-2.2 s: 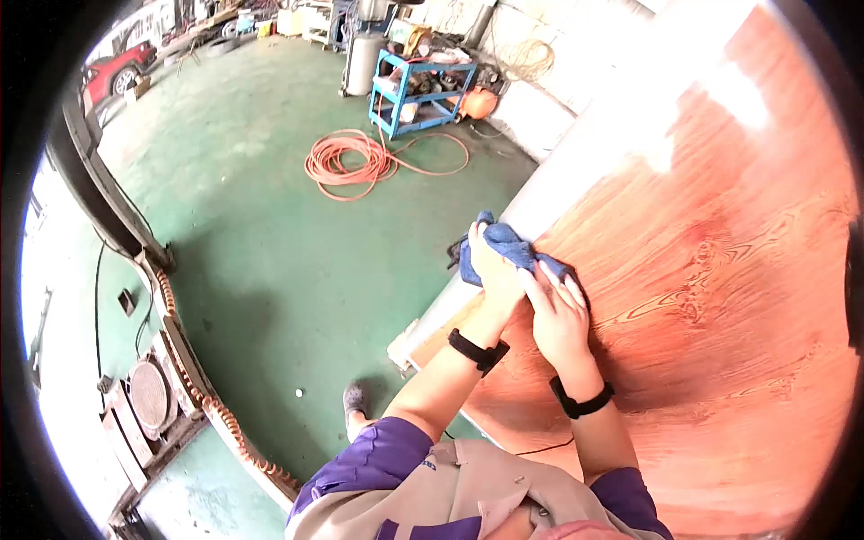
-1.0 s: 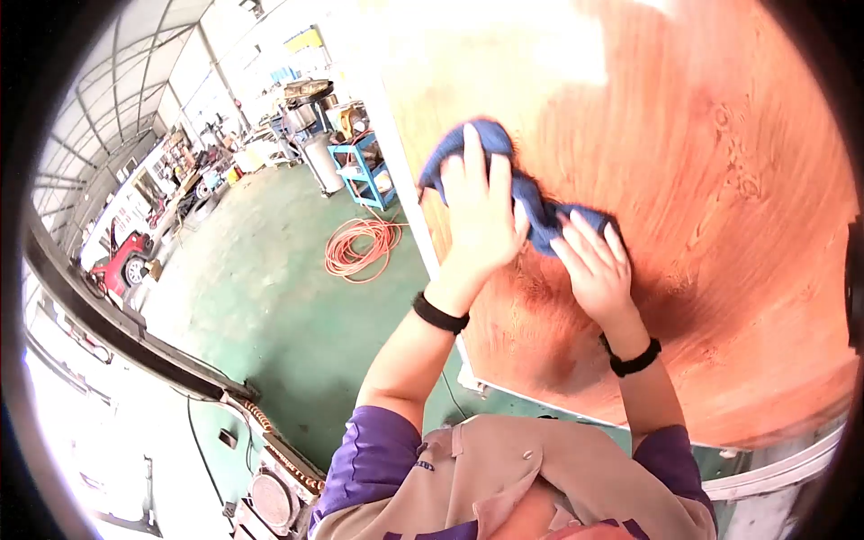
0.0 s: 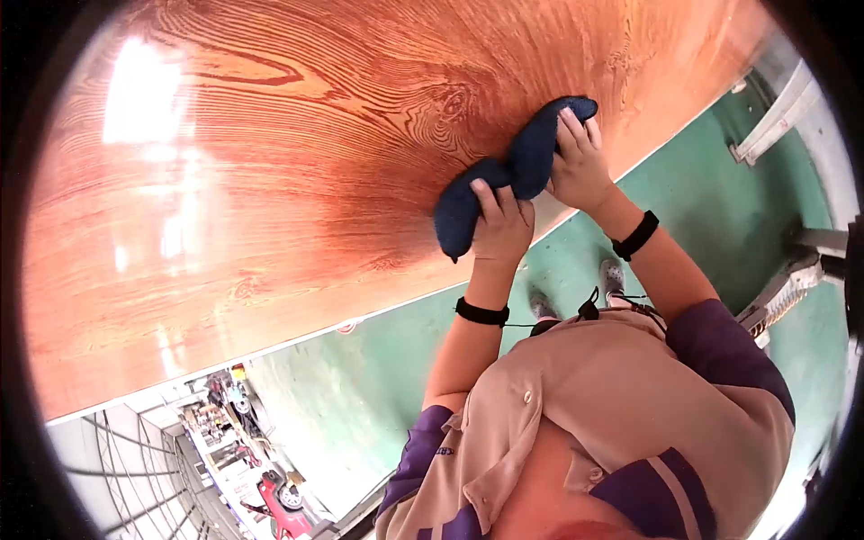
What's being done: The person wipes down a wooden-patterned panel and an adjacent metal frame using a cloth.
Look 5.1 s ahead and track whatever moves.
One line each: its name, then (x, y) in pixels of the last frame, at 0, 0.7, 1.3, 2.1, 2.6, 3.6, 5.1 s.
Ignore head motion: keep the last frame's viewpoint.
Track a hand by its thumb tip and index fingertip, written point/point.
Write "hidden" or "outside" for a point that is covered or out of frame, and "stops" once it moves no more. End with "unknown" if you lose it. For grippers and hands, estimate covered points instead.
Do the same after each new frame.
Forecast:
blue and gray cleaning cloth: (513, 173) (427, 262) (411, 191) (630, 62) hidden hidden hidden
left hand: (520, 194)/(494, 175) (413, 297)/(408, 277) (399, 234)/(380, 211) (617, 122)/(627, 80) outside unknown
right hand: (535, 165)/(530, 142) (431, 292)/(447, 253) (416, 204)/(450, 160) (619, 94)/(628, 62) unknown

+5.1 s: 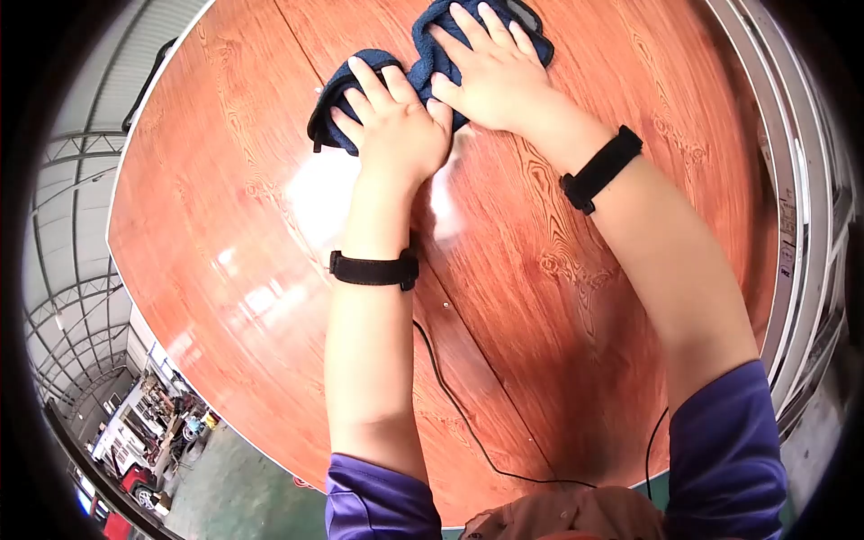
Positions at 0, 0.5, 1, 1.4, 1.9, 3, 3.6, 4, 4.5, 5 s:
blue and gray cleaning cloth: (424, 76) (557, 166) (607, 332) (390, 206) (451, 303) (458, 403) (458, 432) (499, 487) (390, 417) (434, 501)
left hand: (440, 95)/(382, 64) (556, 193)/(522, 143) (581, 370)/(589, 339) (369, 213)/(326, 180) (449, 319)/(415, 283) (466, 417)/(439, 383) (472, 446)/(458, 432) (516, 490)/(502, 484) (415, 427)/(395, 417) (448, 494)/(445, 493)
right hand: (437, 80)/(442, 25) (567, 179)/(583, 133) (602, 364)/(619, 333) (408, 194)/(413, 141) (467, 300)/(463, 280) (473, 403)/(464, 398) (463, 444)/(458, 434) (497, 484)/(487, 483) (401, 433)/(394, 423) (437, 501)/(426, 498)

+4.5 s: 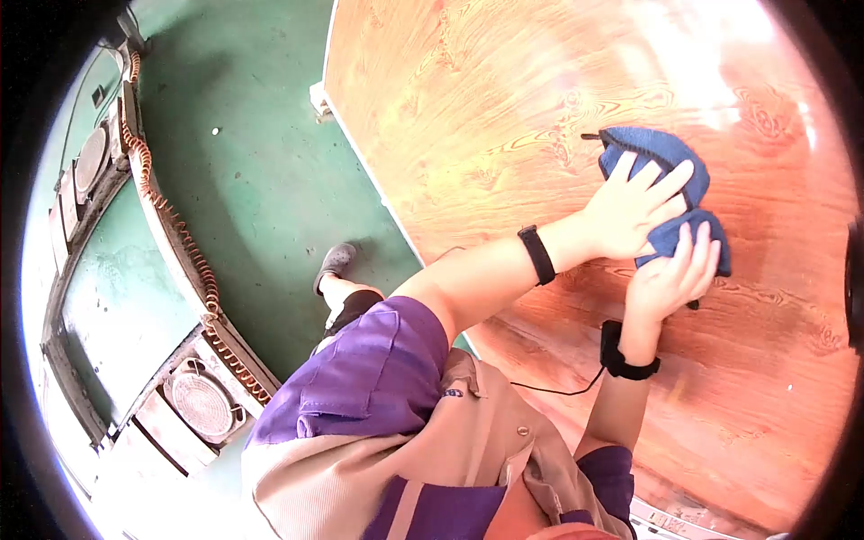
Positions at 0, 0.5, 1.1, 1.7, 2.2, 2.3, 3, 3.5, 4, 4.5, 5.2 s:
blue and gray cleaning cloth: (686, 205) (430, 161) (388, 22) (393, 49) (384, 68) (399, 107) (420, 17) (508, 223) (665, 379) (693, 421) (766, 469)
left hand: (663, 237)/(677, 201) (451, 177)/(444, 166) (404, 34)/(401, 19) (415, 61)/(430, 59) (414, 70)/(418, 68) (423, 115)/(427, 117) (441, 28)/(448, 19) (504, 262)/(504, 258) (638, 412)/(657, 395) (679, 414)/(701, 415) (757, 463)/(772, 473)
right hand: (675, 242)/(685, 223) (441, 174)/(437, 154) (397, 32)/(395, 16) (395, 62)/(385, 49) (388, 74)/(389, 57) (402, 117)/(399, 106) (432, 38)/(426, 24) (522, 258)/(520, 241) (654, 402)/(659, 396) (671, 429)/(690, 433) (760, 459)/(767, 470)

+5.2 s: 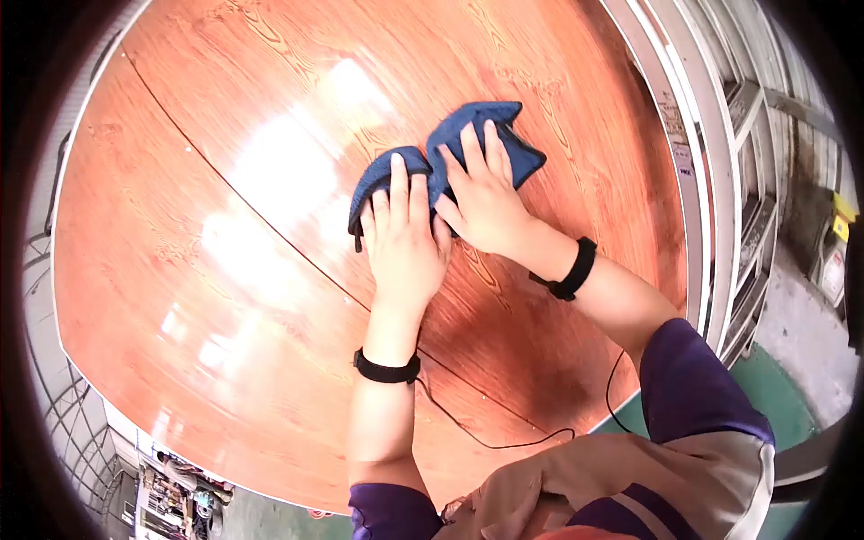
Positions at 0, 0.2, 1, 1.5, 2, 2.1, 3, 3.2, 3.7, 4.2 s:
blue and gray cleaning cloth: (435, 169) (416, 103) (349, 125) (227, 100) (190, 81) (191, 90) (179, 120) (214, 152) (269, 143) (319, 181)
left hand: (436, 216)/(416, 171) (424, 141)/(389, 98) (392, 183)/(353, 141) (242, 132)/(213, 105) (196, 104)/(169, 82) (205, 120)/(175, 95) (202, 173)/(176, 154) (247, 224)/(219, 196) (282, 224)/(263, 179) (341, 250)/(324, 209)
right hand: (437, 200)/(444, 147) (418, 112)/(436, 56) (370, 132)/(337, 96) (244, 98)/(215, 72) (197, 88)/(179, 60) (203, 93)/(182, 68) (163, 93)/(169, 67) (220, 113)/(190, 91) (288, 122)/(281, 65) (339, 183)/(314, 133)

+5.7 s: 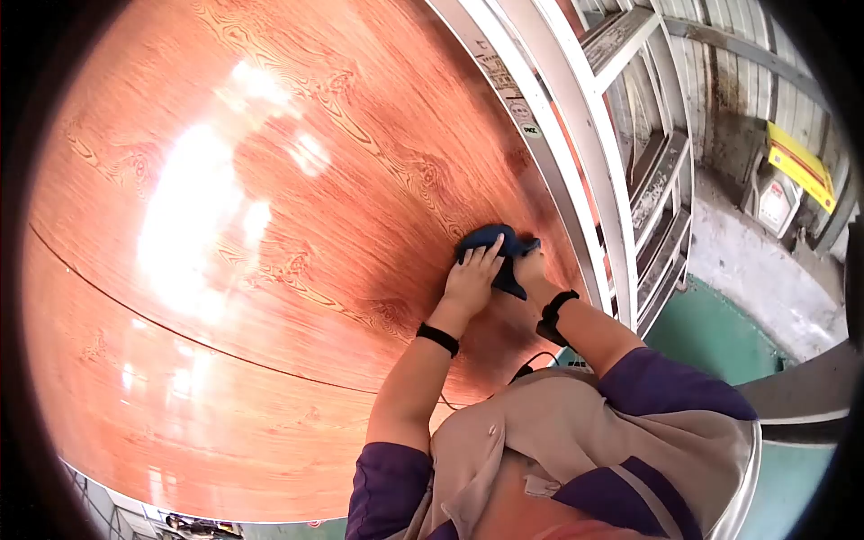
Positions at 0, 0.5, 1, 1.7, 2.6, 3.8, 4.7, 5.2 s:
blue and gray cleaning cloth: (505, 254) (415, 185) (524, 270) (468, 276) (568, 339) (589, 312) (582, 288) (581, 277)
left hand: (490, 277)/(498, 254) (422, 215)/(409, 195) (516, 297)/(517, 278) (474, 326)/(463, 290) (549, 338)/(561, 309) (591, 303)/(597, 303) (581, 289)/(582, 287) (574, 286)/(582, 276)
right hand: (512, 252)/(527, 236) (428, 212)/(424, 182) (522, 288)/(537, 268) (484, 279)/(484, 262) (582, 335)/(583, 333) (584, 309)/(594, 298) (578, 295)/(583, 277) (573, 288)/(581, 269)

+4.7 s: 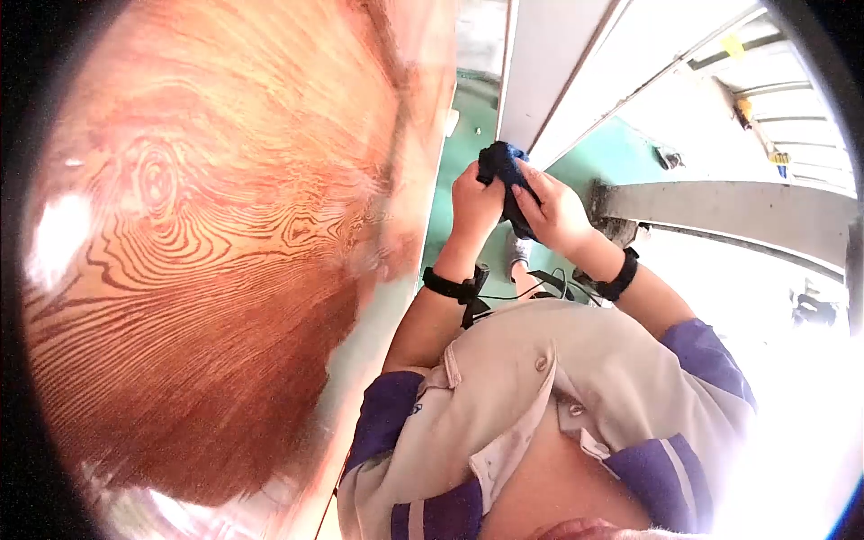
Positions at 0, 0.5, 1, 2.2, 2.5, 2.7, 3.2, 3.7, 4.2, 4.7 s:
blue and gray cleaning cloth: (508, 175) (512, 165) (517, 164) (528, 135) (539, 189) (568, 211) (542, 223) (512, 208) (528, 149) (522, 135)
left hand: (499, 174)/(495, 169) (493, 176)/(498, 157) (507, 174)/(496, 158) (520, 144)/(491, 124) (520, 202)/(483, 137) (510, 230)/(503, 202) (503, 201)/(514, 222) (463, 134)/(503, 142) (529, 168)/(514, 138) (521, 157)/(503, 144)
right hand: (518, 194)/(513, 164) (525, 196)/(522, 159) (535, 193)/(536, 162) (565, 172)/(566, 132) (562, 180)/(564, 159) (606, 179)/(580, 155) (579, 175)/(551, 186) (543, 183)/(520, 175) (534, 170)/(536, 156) (547, 152)/(544, 150)

